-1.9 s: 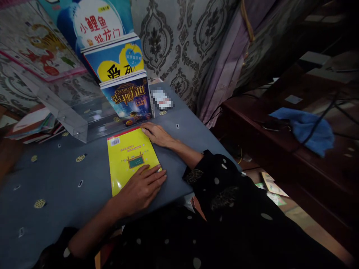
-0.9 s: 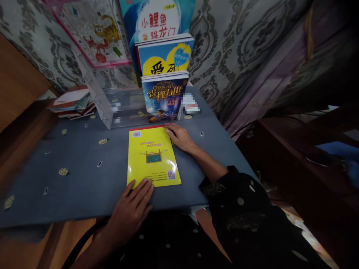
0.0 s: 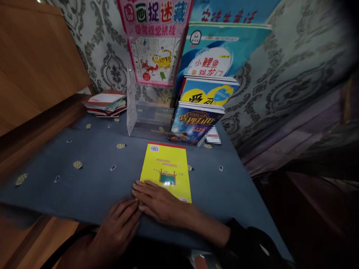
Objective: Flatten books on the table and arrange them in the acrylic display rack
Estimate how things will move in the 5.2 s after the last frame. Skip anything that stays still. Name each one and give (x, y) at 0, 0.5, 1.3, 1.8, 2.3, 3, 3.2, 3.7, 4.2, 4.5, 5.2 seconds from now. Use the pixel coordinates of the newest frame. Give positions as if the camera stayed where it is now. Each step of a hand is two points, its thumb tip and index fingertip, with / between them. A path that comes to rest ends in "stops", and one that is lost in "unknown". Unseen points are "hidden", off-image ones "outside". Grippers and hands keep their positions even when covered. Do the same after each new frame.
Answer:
yellow math workbook: (165, 171) (165, 171) (170, 189) (170, 210) (174, 169) (167, 186) stops
left hand: (134, 218)/(144, 210) (134, 218)/(145, 207) (141, 229)/(148, 209) (135, 227)/(149, 216) (148, 139)/(146, 146) (143, 159)/(146, 152) (146, 160)/(148, 152) (159, 161)/(161, 153) (178, 162)/(183, 156) (177, 161)/(185, 156) (177, 162)/(187, 160)
right hand: (137, 208)/(129, 193) (145, 163)/(139, 154) (161, 164)/(156, 153) (167, 181)/(160, 174) (203, 185)/(188, 177) (177, 176)/(175, 166) (177, 175)/(174, 164) (177, 176)/(174, 165) (178, 176)/(175, 165) (186, 170)/(179, 158) (186, 155)/(177, 150)

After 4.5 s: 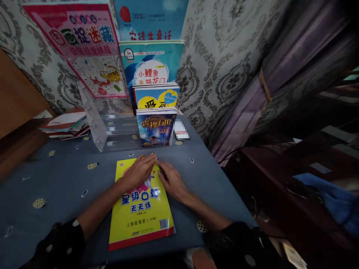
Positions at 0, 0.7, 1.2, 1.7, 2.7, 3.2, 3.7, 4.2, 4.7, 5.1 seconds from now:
left hand: (152, 165)/(158, 158) (151, 167)/(160, 162) (162, 209)/(172, 201) (159, 235)/(177, 228) (168, 234)/(175, 213) (166, 233)/(174, 216) (112, 191)/(122, 180) (119, 194)/(126, 182) (122, 197)/(126, 181) (122, 198)/(126, 181)
right hand: (159, 172)/(152, 163) (158, 157)/(150, 155) (157, 159)/(151, 155) (157, 160)/(151, 155) (124, 166)/(121, 157) (120, 188)/(111, 183) (121, 201)/(111, 204) (108, 259)/(99, 239) (140, 257)/(128, 225) (163, 251)/(154, 221)

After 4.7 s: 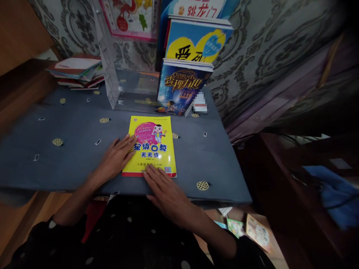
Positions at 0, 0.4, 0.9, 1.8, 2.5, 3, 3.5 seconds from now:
left hand: (134, 152)/(139, 139) (134, 152)/(138, 139) (131, 182)/(134, 159) (163, 208)/(168, 178) (155, 140)/(151, 125) (167, 177)/(176, 164) (151, 157)/(155, 141)
right hand: (147, 195)/(140, 173) (166, 196)/(165, 173) (168, 194)/(166, 172) (169, 193)/(166, 173) (168, 194)/(166, 173) (173, 195)/(164, 175) (164, 171)/(160, 156)

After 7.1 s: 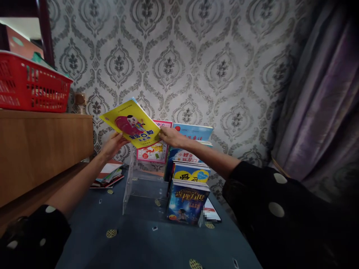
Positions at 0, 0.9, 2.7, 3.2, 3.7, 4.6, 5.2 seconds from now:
yellow math workbook: (135, 126) (145, 127) (152, 141) stops
left hand: (126, 132)/(126, 131) (134, 128)/(134, 128) (142, 143)/(144, 136) (145, 142)/(144, 135) (146, 139)/(144, 136) (146, 139)/(142, 137) (143, 135)/(144, 135)
right hand: (160, 133)/(157, 135) (157, 144)/(165, 131) unknown

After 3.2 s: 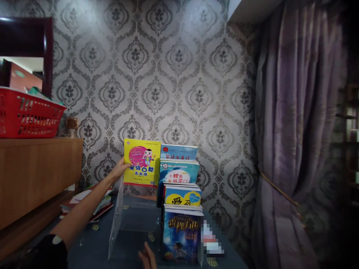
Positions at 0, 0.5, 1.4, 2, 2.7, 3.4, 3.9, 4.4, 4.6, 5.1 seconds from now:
brown and white book: (80, 197) (80, 197) (80, 197) (80, 197) (80, 197) (80, 197) (80, 197) (90, 197) (91, 199) (71, 244)
left hand: (134, 165)/(134, 157) (135, 161)/(134, 158) (135, 162)/(132, 159) (133, 157)/(134, 157) (132, 158)/(133, 157) (130, 158)/(133, 157) (102, 186)/(100, 187) (88, 213)/(93, 203) (83, 215)/(91, 206) outside

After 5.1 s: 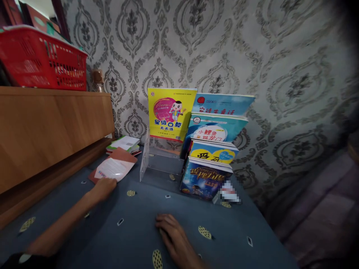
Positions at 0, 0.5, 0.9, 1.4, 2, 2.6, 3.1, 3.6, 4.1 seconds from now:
brown and white book: (114, 168) (108, 217) (114, 219) (166, 245) (171, 242) stops
left hand: (110, 184)/(115, 184) (120, 234)/(124, 225) (106, 213)/(107, 197) (153, 231)/(152, 210) (162, 212)/(160, 196) unknown
right hand: (162, 230)/(155, 227) (161, 230)/(153, 229) (161, 230)/(154, 225) (183, 227)/(177, 216) (192, 229)/(185, 217) (192, 231)/(184, 215) (191, 228)/(184, 212) stops

